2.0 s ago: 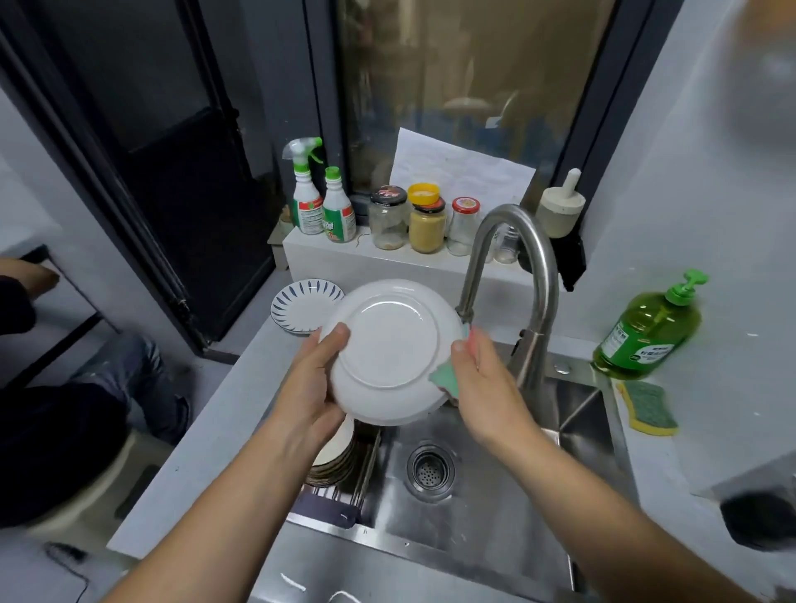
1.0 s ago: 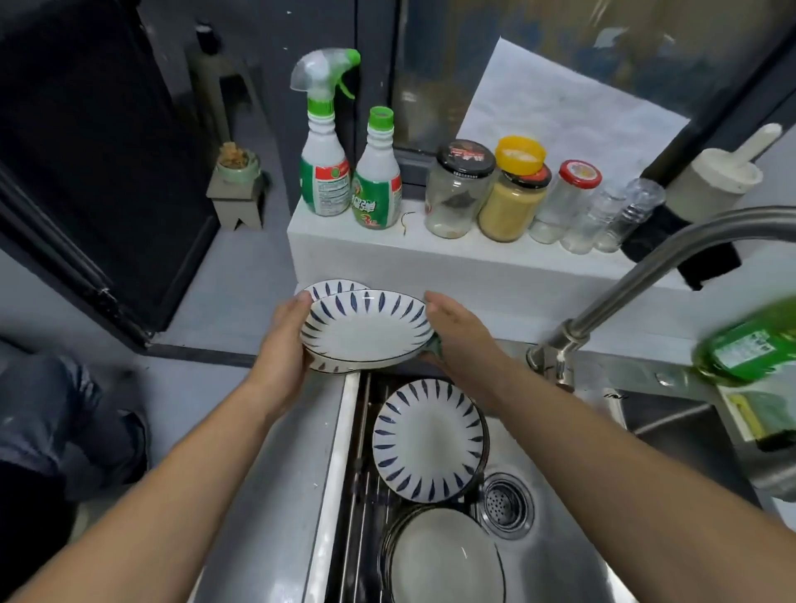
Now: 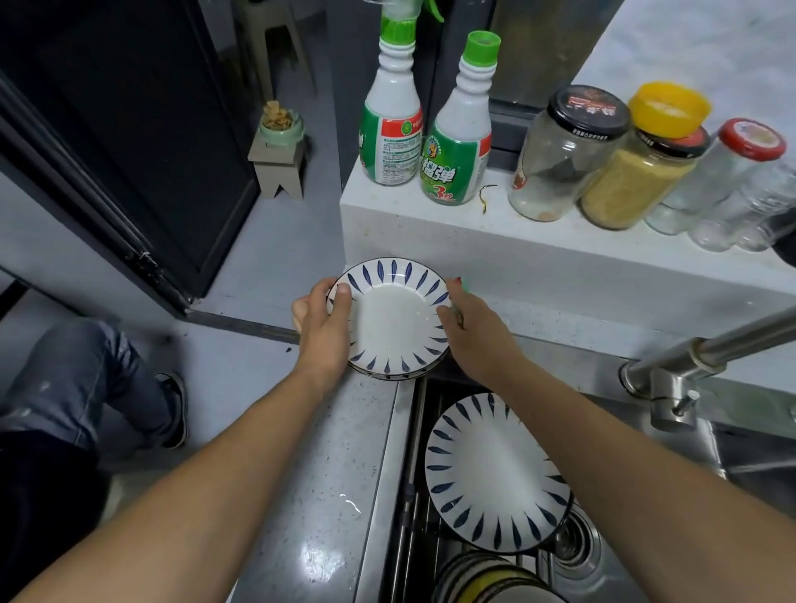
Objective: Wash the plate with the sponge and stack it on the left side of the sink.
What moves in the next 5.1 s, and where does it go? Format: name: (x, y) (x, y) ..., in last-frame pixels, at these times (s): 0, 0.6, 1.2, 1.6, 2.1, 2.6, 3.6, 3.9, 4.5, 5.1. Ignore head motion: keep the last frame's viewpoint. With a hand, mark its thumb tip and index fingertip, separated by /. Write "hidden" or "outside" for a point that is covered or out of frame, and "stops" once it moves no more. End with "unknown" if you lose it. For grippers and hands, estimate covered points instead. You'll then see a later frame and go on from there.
white plate with blue petal rim: (496, 472) (496, 472) (496, 472) (496, 472) (497, 469) (500, 470) (499, 468) (499, 468) (508, 466) (651, 513)
green and pink sponge cloth: (458, 311) (469, 316) (477, 324) (531, 361) (597, 464) (582, 459) (567, 451) (565, 445) (589, 452) outside
left hand: (339, 286)/(341, 279) (345, 294)/(337, 287) (368, 307)/(344, 291) (397, 344)/(369, 322) (482, 396)/(456, 398) (473, 393)/(457, 403) (465, 390)/(458, 397) (463, 388)/(460, 399) (457, 384)/(466, 411) (587, 407)/(603, 425)
right hand: (443, 305)/(449, 276) (463, 308)/(470, 287) (492, 309)/(491, 293) (536, 347)/(535, 329) (548, 469)/(587, 444) (564, 475)/(582, 439) (566, 483)/(568, 431) (568, 476)/(561, 432) (584, 473)/(578, 417) (749, 538)/(782, 490)

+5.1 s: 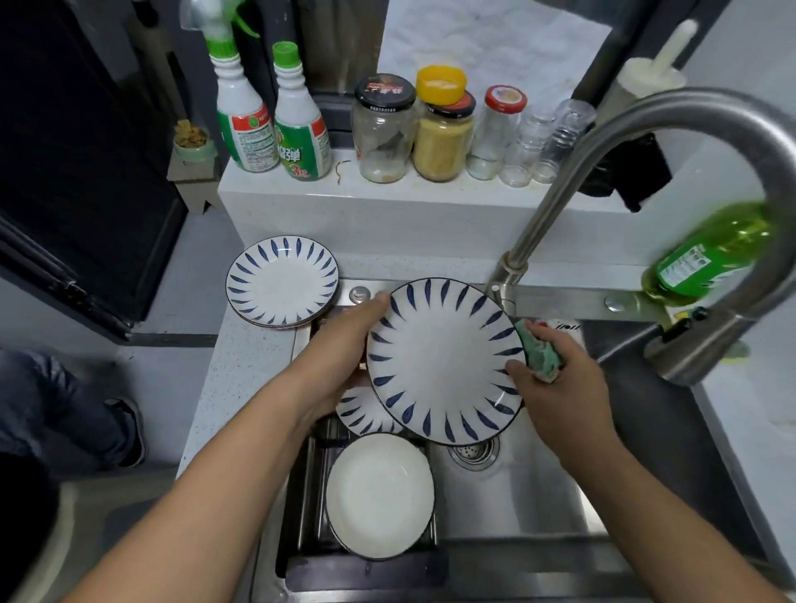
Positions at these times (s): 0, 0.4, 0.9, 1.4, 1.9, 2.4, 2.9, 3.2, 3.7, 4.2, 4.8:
white plate with blue petal rim: (445, 361) (555, 440) (761, 524) outside outside outside outside outside outside (788, 532) outside
green and pink sponge cloth: (539, 352) (644, 448) outside outside outside outside outside outside outside outside outside
left hand: (385, 294)/(409, 310) (481, 370)/(492, 386) (690, 408)/(664, 400) (699, 416)/(729, 418) (643, 412)/(644, 402) (640, 386)/(690, 393) (637, 359)/(689, 361) (685, 380)/(714, 383) (737, 403)/(744, 392) (610, 420)/(673, 421) outside/(656, 429)
right hand: (508, 363)/(520, 325) (639, 429)/(630, 407) outside/(765, 438) outside outside/(728, 592) outside/(788, 520) outside outside outside/(791, 354) outside/(793, 453) outside

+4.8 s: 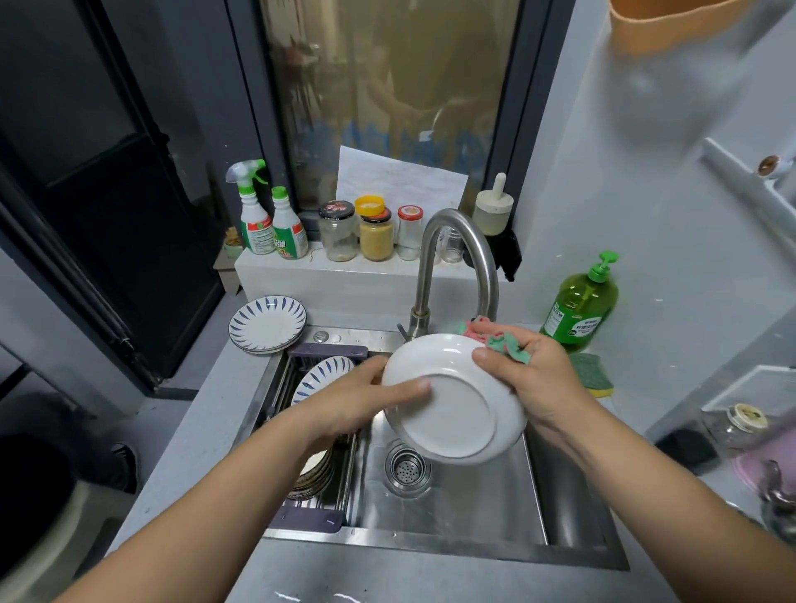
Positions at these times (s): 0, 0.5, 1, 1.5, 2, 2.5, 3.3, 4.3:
white plate with blue petal rim: (453, 398) (442, 378) (433, 361) (427, 348) (438, 347) (434, 348) (443, 326) (425, 320)
green and pink sponge cloth: (500, 342) (471, 298) (475, 301) (470, 312) (457, 312) (463, 299) (504, 293) (472, 313)
left hand: (428, 376)/(414, 368) (428, 364)/(414, 343) (415, 348)/(400, 330) (398, 322)/(395, 319) (414, 323)/(410, 321) (401, 328)/(404, 326) (420, 343)/(424, 326) (402, 313)/(421, 319)
right hand: (466, 359)/(468, 329) (468, 335)/(454, 298) (477, 325)/(464, 290) (486, 342)/(471, 298) (458, 352)/(453, 298) (477, 322)/(462, 280) (475, 311)/(501, 288) (461, 354)/(461, 309)

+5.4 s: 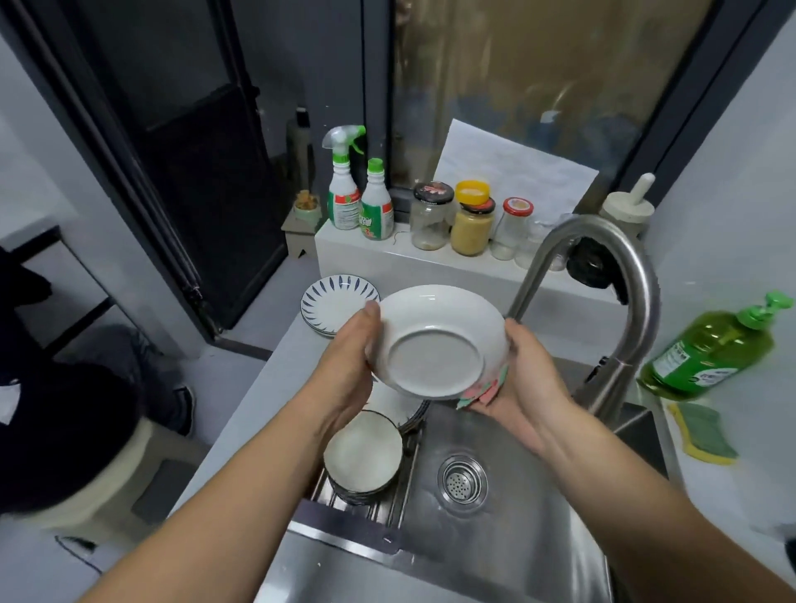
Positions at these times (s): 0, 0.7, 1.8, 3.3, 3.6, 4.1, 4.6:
white plate with blue petal rim: (438, 342) (353, 310) (348, 309) (339, 300) stops
white plate with blue petal rim: (393, 403) (393, 403) (393, 403) (389, 365) (404, 350) (458, 369) (578, 423)
green and pink sponge cloth: (485, 389) (397, 292) (393, 289) (442, 363) (467, 364) (525, 416) (656, 463)
left hand: (388, 298)/(400, 313) (315, 274)/(324, 288) (312, 279)/(314, 277) (383, 305)/(392, 334) (388, 307)/(394, 322) (434, 322)/(446, 339) (539, 353)/(534, 381)
right hand: (498, 320)/(467, 330) (399, 289)/(397, 296) (399, 290)/(394, 286) (433, 369)/(440, 362) (456, 364)/(462, 352) (536, 386)/(525, 394) (647, 440)/(649, 413)

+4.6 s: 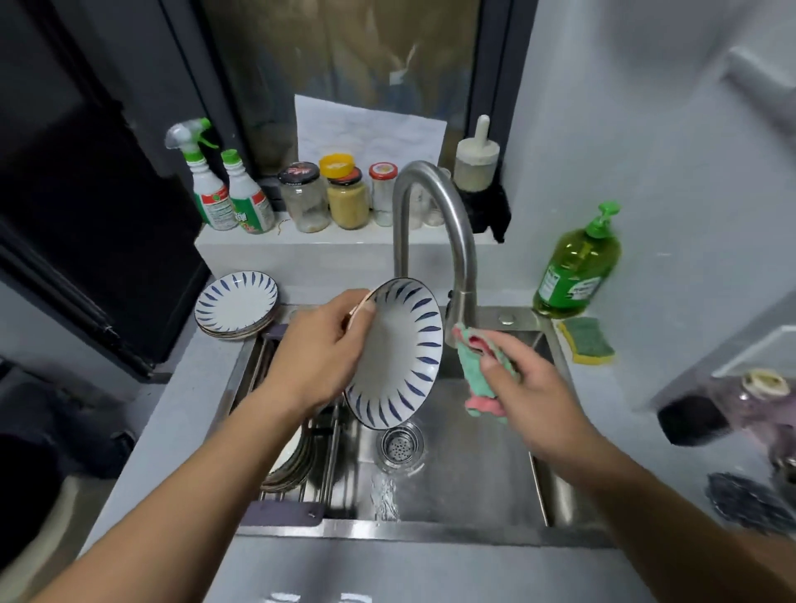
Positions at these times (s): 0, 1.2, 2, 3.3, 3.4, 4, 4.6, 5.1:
white plate with blue petal rim: (393, 353) (373, 325) (362, 312) (383, 371) (382, 381) (381, 364) (390, 329) (407, 353)
green and pink sponge cloth: (481, 372) (428, 313) (404, 309) (402, 291) (381, 295) (411, 283) (471, 284) (444, 272)
left hand: (369, 301)/(371, 327) (277, 276)/(313, 306) (273, 262)/(308, 291) (366, 349)/(338, 325) (385, 361)/(349, 334) (388, 356)/(344, 331) (362, 331)/(367, 316) (374, 306)/(375, 288)
right hand: (478, 354)/(464, 329) (433, 363)/(420, 313) (394, 369)/(396, 284) (397, 306)/(395, 298) (392, 304)/(370, 260) (404, 295)/(389, 248) (442, 295)/(451, 240) (433, 287)/(416, 229)

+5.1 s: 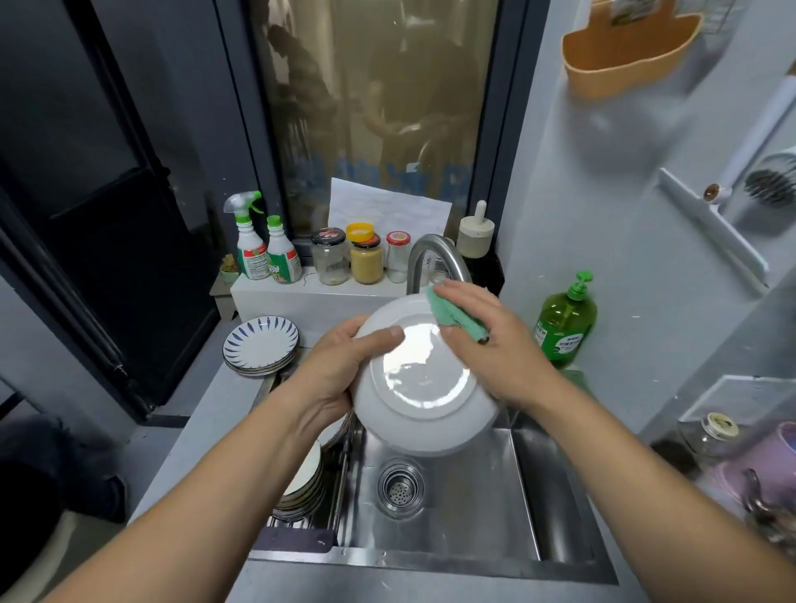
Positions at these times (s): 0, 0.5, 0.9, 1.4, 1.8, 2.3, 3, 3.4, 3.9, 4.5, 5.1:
white plate with blue petal rim: (425, 373) (416, 345) (407, 351) (406, 340) (395, 335) (409, 353) (388, 351) (333, 356) (287, 347) (255, 340) (261, 341)
green and pink sponge cloth: (454, 315) (423, 333) (423, 321) (437, 326) (431, 356) (472, 303) (407, 381) (391, 393) (322, 351) (292, 325) (298, 322)
left hand: (401, 338)/(401, 326) (388, 330)/(381, 321) (376, 337)/(377, 327) (362, 322)/(379, 318) (346, 324)/(371, 323) (401, 362)/(394, 335) (360, 342)/(378, 346) (306, 353)/(297, 337) (255, 334)/(257, 330) (231, 325)/(232, 323) (237, 327)/(232, 327)
right hand: (446, 325)/(435, 284) (394, 369)/(399, 313) (398, 355)/(410, 300) (433, 345)/(422, 298) (422, 378)/(446, 321) (439, 317)/(454, 280) (398, 412)/(416, 357) (390, 328)/(377, 340) (320, 340)/(316, 338) (289, 322)/(288, 329) (296, 320)/(294, 331)

